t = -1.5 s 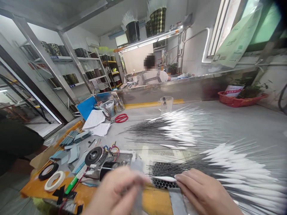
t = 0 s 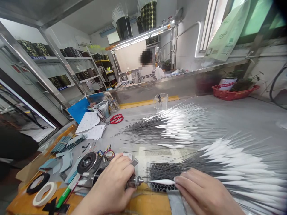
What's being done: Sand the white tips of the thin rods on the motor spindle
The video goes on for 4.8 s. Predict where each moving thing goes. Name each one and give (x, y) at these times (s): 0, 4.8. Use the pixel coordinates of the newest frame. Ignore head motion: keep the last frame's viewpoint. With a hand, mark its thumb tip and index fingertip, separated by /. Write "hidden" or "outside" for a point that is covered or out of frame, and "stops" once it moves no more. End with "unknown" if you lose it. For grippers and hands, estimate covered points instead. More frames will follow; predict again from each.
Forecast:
right hand: (183, 184)/(179, 190) (189, 189)/(179, 190)

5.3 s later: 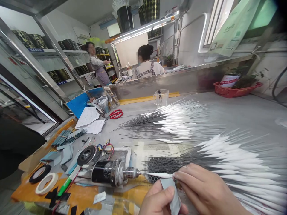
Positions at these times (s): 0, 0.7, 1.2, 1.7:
right hand: (184, 180)/(175, 180) (180, 179)/(175, 181) (181, 178)/(175, 181) (178, 178)/(173, 177)

